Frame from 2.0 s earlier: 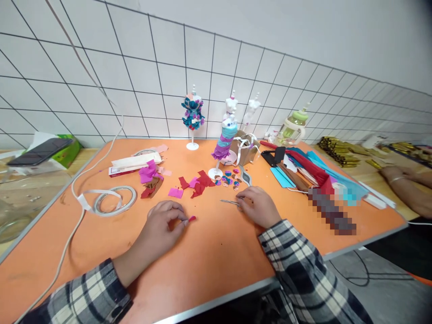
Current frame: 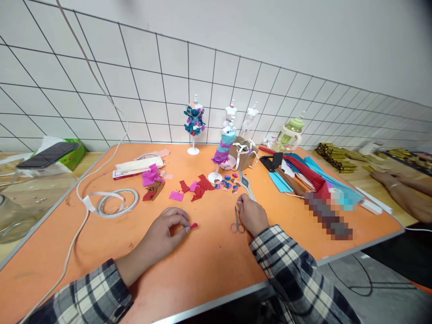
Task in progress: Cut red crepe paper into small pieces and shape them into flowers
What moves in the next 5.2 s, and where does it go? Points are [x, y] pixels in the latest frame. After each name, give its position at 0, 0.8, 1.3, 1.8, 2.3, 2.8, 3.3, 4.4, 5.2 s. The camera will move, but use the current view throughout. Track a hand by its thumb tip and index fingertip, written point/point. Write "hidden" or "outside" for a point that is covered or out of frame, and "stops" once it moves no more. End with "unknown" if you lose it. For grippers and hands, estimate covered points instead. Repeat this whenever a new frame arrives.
small red and pink crepe paper piece: [193, 226] [187, 205] [192, 213] [191, 213] [191, 212] [187, 208] [185, 209] [194, 230] [186, 205]
left hand: [188, 225]/[189, 231] [183, 207]/[184, 212] [185, 213]/[188, 217] [186, 214]/[187, 218] [187, 214]/[188, 219] [186, 209]/[184, 218] [182, 209]/[182, 215] [190, 230]/[191, 236] [181, 207]/[180, 214]
right hand: [241, 203]/[238, 204] [187, 217]/[189, 212] [185, 221]/[187, 204] [183, 219]/[191, 215] [185, 217]/[192, 215] [182, 220]/[187, 206] [190, 216]/[190, 223] [189, 227]/[193, 226] [190, 213]/[187, 215]

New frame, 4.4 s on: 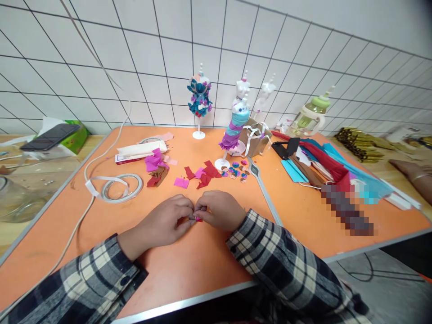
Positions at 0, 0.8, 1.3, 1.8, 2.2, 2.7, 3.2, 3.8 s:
small red and pink crepe paper piece: [199, 219] [190, 193] [190, 196] [192, 196] [194, 197] [194, 195] [194, 195] [194, 200]
left hand: [195, 218]/[196, 225] [185, 195]/[184, 202] [185, 201]/[185, 203] [187, 201]/[186, 203] [187, 202]/[190, 202] [186, 198]/[188, 200] [190, 196]/[190, 201] [191, 200]/[190, 207]
right hand: [194, 215]/[198, 214] [195, 202]/[192, 203] [189, 207]/[190, 208] [186, 200]/[194, 204] [188, 197]/[194, 202] [188, 198]/[192, 202] [189, 199]/[194, 201] [187, 204]/[196, 206]

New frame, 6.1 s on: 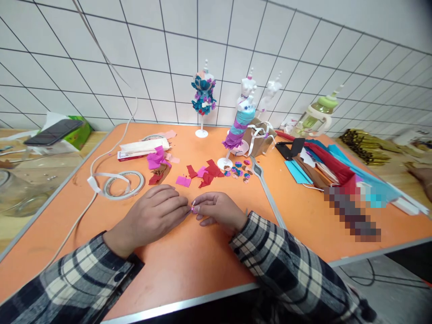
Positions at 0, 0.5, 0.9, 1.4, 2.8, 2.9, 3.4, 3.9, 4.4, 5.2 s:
small red and pink crepe paper piece: [194, 211] [194, 211] [192, 210] [191, 211] [191, 209] [192, 208] [193, 203] [191, 196] [193, 201] [194, 203]
left hand: [185, 209]/[189, 211] [190, 207]/[191, 212] [194, 210]/[189, 217] [194, 209]/[190, 217] [188, 208]/[189, 212] [189, 207]/[189, 212] [192, 199]/[194, 206] [188, 195]/[189, 198] [190, 202]/[188, 206] [192, 206]/[192, 209]

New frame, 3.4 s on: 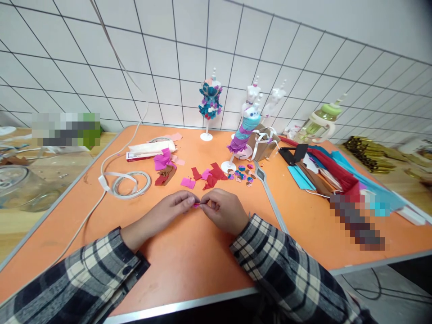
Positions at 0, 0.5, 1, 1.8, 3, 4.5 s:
small metal scissors: hidden hidden hidden hidden [207, 203] [194, 219]
left hand: [197, 200]/[198, 207] [194, 196]/[194, 199] [195, 203]/[193, 207] [198, 206]/[197, 210] [193, 204]/[189, 210] [193, 204]/[189, 208]
right hand: [202, 206]/[200, 208] [202, 202]/[199, 197] [204, 197]/[201, 188] [200, 205]/[202, 202] [220, 208]/[216, 202] [186, 243]/[194, 222]

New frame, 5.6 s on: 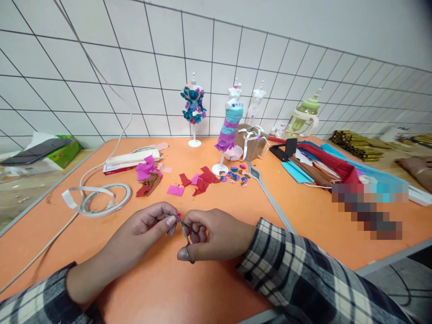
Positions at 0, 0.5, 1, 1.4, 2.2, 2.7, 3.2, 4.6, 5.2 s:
small metal scissors: [186, 236] [188, 234] [191, 235] [193, 217] [193, 211] [200, 197] [204, 199] [199, 203] [189, 242]
left hand: [180, 218]/[176, 226] [180, 220]/[175, 228] [181, 224]/[173, 233] [179, 216]/[178, 222] [183, 220]/[188, 226] [182, 219]/[184, 201] [182, 226]/[178, 228] [181, 223]/[176, 228] [175, 223]/[173, 228]
right hand: [178, 265]/[188, 240] [178, 264]/[191, 242] [185, 257]/[196, 244] [186, 239]/[191, 230] [193, 222]/[187, 219] [188, 212]/[194, 204] [184, 215]/[192, 209] [182, 225]/[193, 217] [179, 271]/[192, 256]

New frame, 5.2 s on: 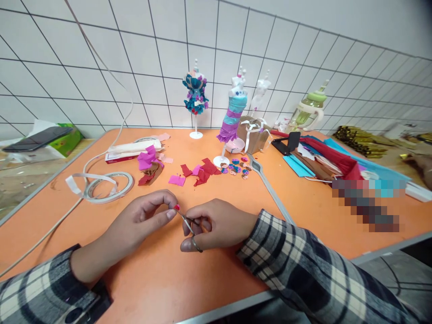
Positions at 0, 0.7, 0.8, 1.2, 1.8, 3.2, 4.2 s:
small metal scissors: [190, 228] [191, 222] [191, 222] [191, 223] [191, 225] [192, 222] [188, 218]
right hand: [180, 253]/[192, 241] [178, 250]/[192, 239] [178, 252]/[191, 240] [179, 251]/[192, 241] [182, 257]/[194, 243] [185, 249]/[198, 240] [184, 246]/[198, 233]

